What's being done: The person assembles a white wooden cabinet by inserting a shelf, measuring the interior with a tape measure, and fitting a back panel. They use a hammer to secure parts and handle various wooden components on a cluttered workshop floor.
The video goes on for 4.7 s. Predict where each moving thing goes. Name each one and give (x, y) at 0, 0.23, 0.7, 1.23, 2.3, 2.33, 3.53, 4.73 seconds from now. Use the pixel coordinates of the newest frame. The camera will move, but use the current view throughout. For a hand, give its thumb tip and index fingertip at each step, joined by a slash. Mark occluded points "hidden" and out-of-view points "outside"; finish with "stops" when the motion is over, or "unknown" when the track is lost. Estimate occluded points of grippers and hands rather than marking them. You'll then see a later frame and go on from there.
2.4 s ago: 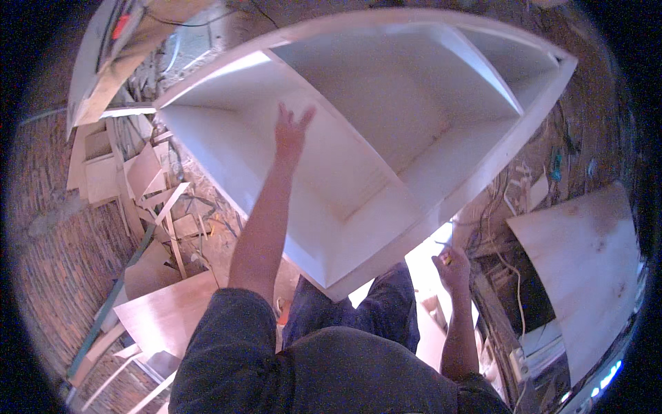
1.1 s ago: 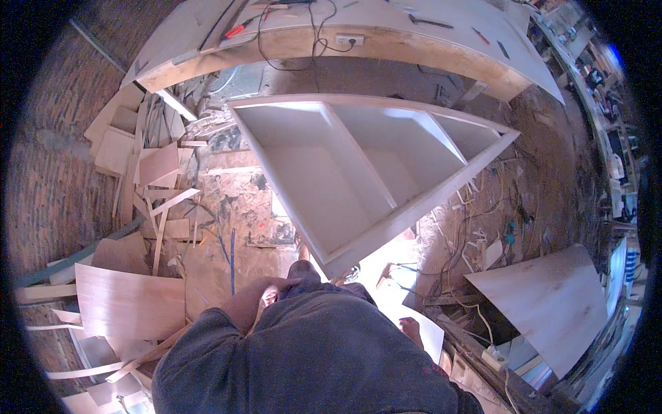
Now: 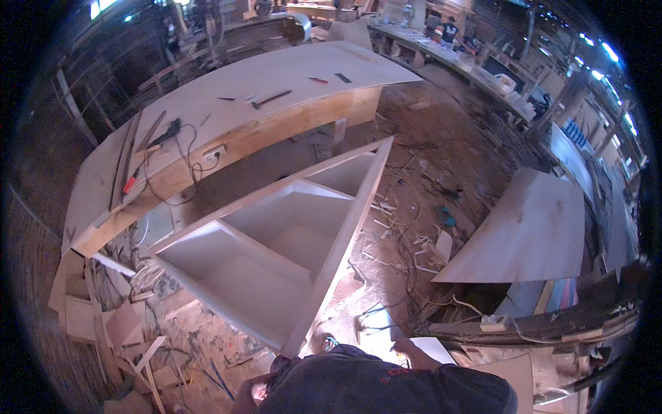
black electric drill: (165, 134) (165, 134) (165, 134) (165, 134) (165, 134) (165, 134) (165, 134) (174, 119)
brown wooden L-square: (151, 132) (151, 132) (151, 132) (151, 132) (151, 132) (151, 132) (152, 148) (174, 127)
left hand: (255, 366)/(256, 377) (254, 370)/(254, 380) (241, 392)/(245, 402) (197, 408)/(201, 413) (129, 345)/(133, 351) (124, 341)/(127, 345) (105, 224)/(98, 223) (103, 223)/(97, 223)
right hand: (384, 338)/(382, 339) (382, 338)/(381, 339) (364, 341)/(363, 342) (288, 361)/(294, 359) (145, 248)/(152, 245) (146, 247)/(153, 245) (165, 158)/(170, 151) (182, 142)/(189, 128)

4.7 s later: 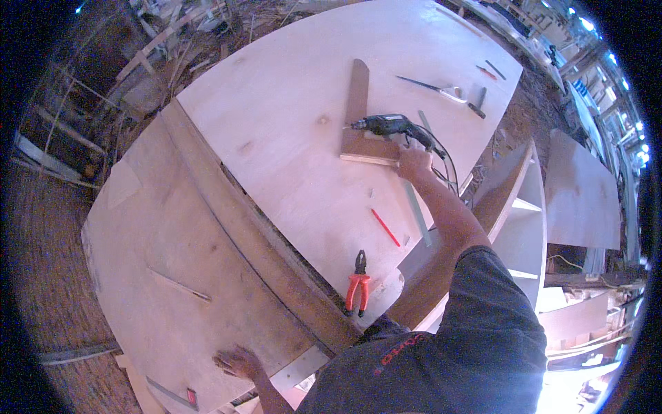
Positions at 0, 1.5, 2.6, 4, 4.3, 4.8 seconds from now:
red-handled pliers: (358, 283) (369, 269) (380, 240) stops
left hand: (235, 346)/(217, 352) (266, 388)/(261, 391) (258, 288)/(249, 275) (253, 315)/(246, 305) stops
right hand: (396, 167)/(399, 139) (363, 254)/(372, 231) (240, 266)/(236, 262) (296, 281)/(297, 276) (294, 288)/(293, 283) (296, 289)/(296, 285)

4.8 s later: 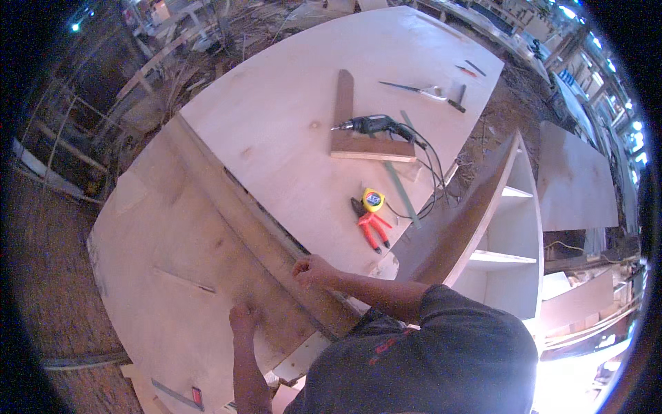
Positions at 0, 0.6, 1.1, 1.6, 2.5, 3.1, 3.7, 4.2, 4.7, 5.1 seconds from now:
pinkish-brown board: (285, 413) (285, 413) (285, 413) (285, 413) (285, 413) (285, 413) (285, 413) (285, 413) (285, 413) (272, 395)
left hand: (256, 308)/(250, 305) (291, 288)/(261, 277) (358, 377)/(365, 379) (376, 390)/(384, 375) (390, 407)/(395, 396) outside/(396, 404) outside/(417, 405) (394, 407)/(405, 393) (380, 397)/(402, 393) (381, 396)/(403, 392)
right hand: (296, 279)/(296, 276) (339, 202)/(339, 207) (288, 170)/(292, 166) (251, 332)/(241, 325) (272, 374)/(269, 368) (281, 379)/(283, 375) (323, 357)/(319, 361) (309, 401)/(309, 395) (315, 396)/(321, 389) (307, 411)/(312, 405)

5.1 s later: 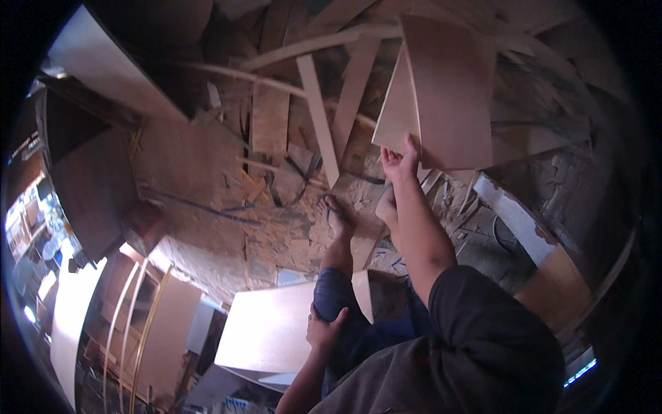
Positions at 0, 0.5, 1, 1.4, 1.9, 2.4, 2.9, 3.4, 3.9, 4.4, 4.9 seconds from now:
light plywood panel: (398, 109) (535, 155) (396, 305) (172, 299) (138, 354) outside outside outside outside (293, 383) (281, 368)
pinkish-brown board: (451, 93) (418, 161) stops
left hand: (347, 311)/(310, 304) (323, 293)/(299, 280) (292, 311)/(300, 308) (269, 338)/(276, 327) (325, 329)/(337, 325) (297, 334)/(306, 324) (322, 323)/(332, 314) (290, 329)/(294, 318) (278, 314)/(280, 302) (322, 330)/(323, 316) (320, 340)/(321, 332)
right hand: (411, 134)/(401, 136) (541, 166)/(530, 154) (450, 327)/(440, 307) (218, 387)/(211, 351) (123, 402)/(112, 386) outside outside outside outside/(259, 413) (275, 379)/(273, 375) (270, 364)/(265, 359)

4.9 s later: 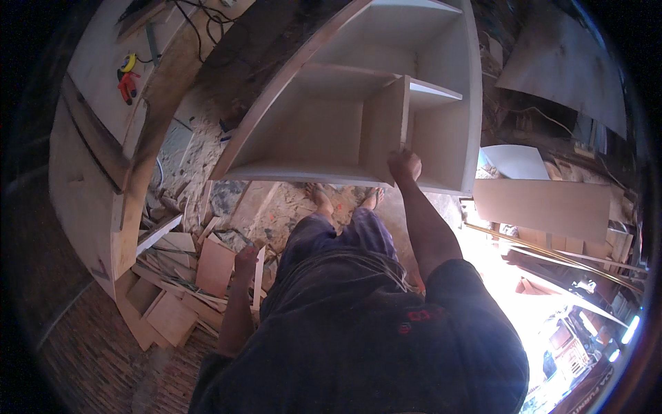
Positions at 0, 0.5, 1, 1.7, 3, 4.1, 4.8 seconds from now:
light plywood panel: (387, 126) (403, 127) (403, 127) (433, 130) (446, 126) (457, 142) (501, 193)
left hand: (257, 249)/(257, 249) (267, 204)/(262, 201) (297, 162)/(295, 165) (293, 161)/(290, 163) (288, 162)/(284, 168) (292, 167)/(289, 172) (302, 178)/(302, 179)
right hand: (391, 153)/(397, 154) (407, 156)/(412, 157) (412, 157)/(415, 157) (437, 163)/(443, 167) (443, 165)/(444, 166) (473, 182)/(479, 179) (555, 206)/(552, 189)

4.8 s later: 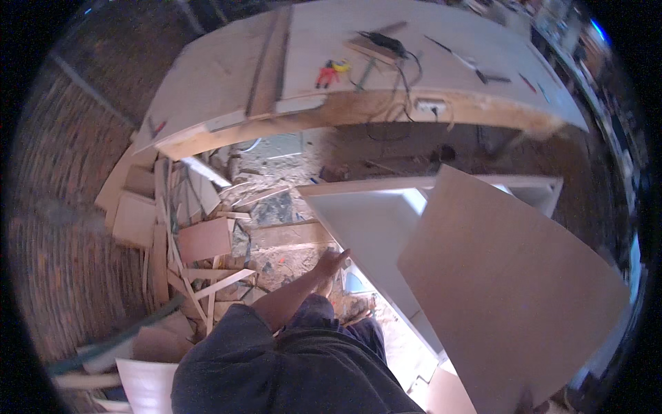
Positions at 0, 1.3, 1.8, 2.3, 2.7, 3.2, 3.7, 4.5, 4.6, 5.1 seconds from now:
light plywood panel: (507, 285) (247, 130) (308, 22) (367, 36) (363, 44) stops
large wooden T-square: (269, 64) (269, 64) (269, 64) (269, 64) (272, 64) (241, 62) (231, 57) (257, 64) (258, 50) (258, 50)
left hand: (352, 252)/(347, 254) (185, 189)/(190, 186) (189, 162)/(195, 164) (217, 148)/(221, 154) (226, 139)/(229, 143) (213, 164)/(213, 164) (191, 128)/(202, 126) (213, 110)/(206, 114) (235, 97)/(226, 94) (263, 96)/(257, 83)
right hand: (518, 368)/(521, 357) (328, 141)/(338, 138) (343, 41)/(352, 43) (388, 62)/(388, 64) (324, 125)/(323, 134) (260, 89)/(275, 84) (205, 118)/(209, 102) (424, 73)/(434, 76) (443, 81)/(452, 83) (483, 98)/(491, 97)

